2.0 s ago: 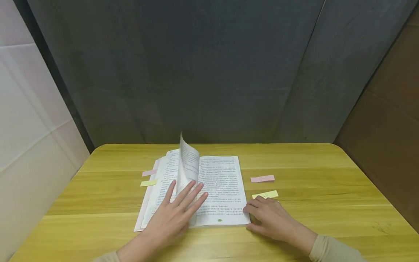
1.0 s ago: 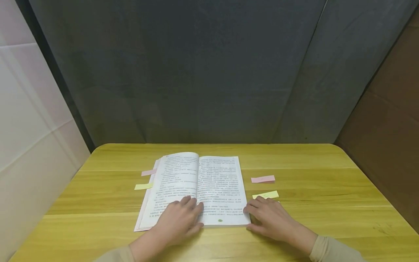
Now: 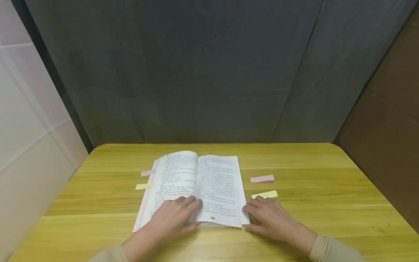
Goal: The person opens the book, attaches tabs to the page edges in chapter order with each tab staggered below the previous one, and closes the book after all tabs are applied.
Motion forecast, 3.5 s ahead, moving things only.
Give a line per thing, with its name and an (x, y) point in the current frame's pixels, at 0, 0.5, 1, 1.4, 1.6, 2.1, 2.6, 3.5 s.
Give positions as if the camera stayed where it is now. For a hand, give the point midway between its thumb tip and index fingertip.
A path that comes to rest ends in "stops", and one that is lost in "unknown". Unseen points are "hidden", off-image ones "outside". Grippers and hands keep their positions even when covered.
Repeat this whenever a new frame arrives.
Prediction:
left hand: (191, 213) (185, 198) (180, 200) (186, 205) (190, 207) (200, 212) (200, 212) (196, 212)

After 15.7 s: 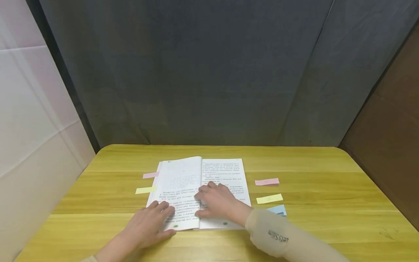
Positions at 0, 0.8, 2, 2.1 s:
left hand: (167, 220) (164, 215) (171, 206) (173, 204)
right hand: (187, 205) (187, 212) (198, 205) (203, 203)

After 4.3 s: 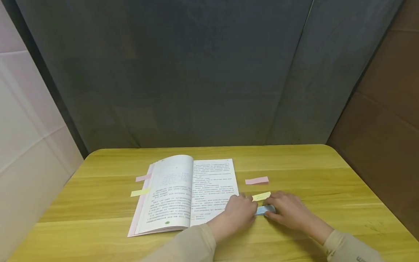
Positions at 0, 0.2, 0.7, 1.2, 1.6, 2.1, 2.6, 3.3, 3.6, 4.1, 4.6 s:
blue sticky tab pad: (262, 210) (262, 211) (263, 210) (262, 211) (262, 210) (256, 207) (249, 207) (239, 210) (238, 209) (235, 209) (234, 210)
left hand: (242, 211) (241, 210) (242, 208) (243, 206) (242, 208) (237, 202) (230, 203) (221, 209) (217, 211) stops
right hand: (254, 208) (255, 209) (255, 210) (255, 211) (256, 211) (253, 206) (247, 205) (241, 206) stops

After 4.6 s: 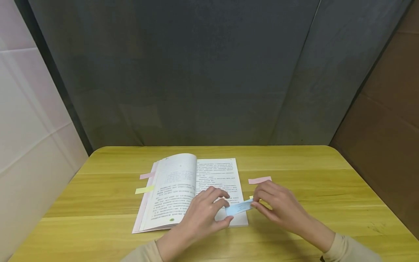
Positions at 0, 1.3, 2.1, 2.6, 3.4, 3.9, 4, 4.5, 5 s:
blue sticky tab pad: (238, 208) (237, 208) (243, 205) (262, 215) (272, 219) stops
single blue sticky tab: hidden (241, 206) (250, 197) (272, 188) (281, 186) (280, 187) (279, 187) (267, 187) (251, 201)
left hand: (220, 211) (218, 208) (224, 207) (241, 215) (251, 217) (251, 215) (249, 215) (224, 198) (218, 201)
right hand: (243, 204) (237, 214) (254, 199) (275, 189) (285, 188) (284, 189) (283, 189) (270, 189) (252, 199)

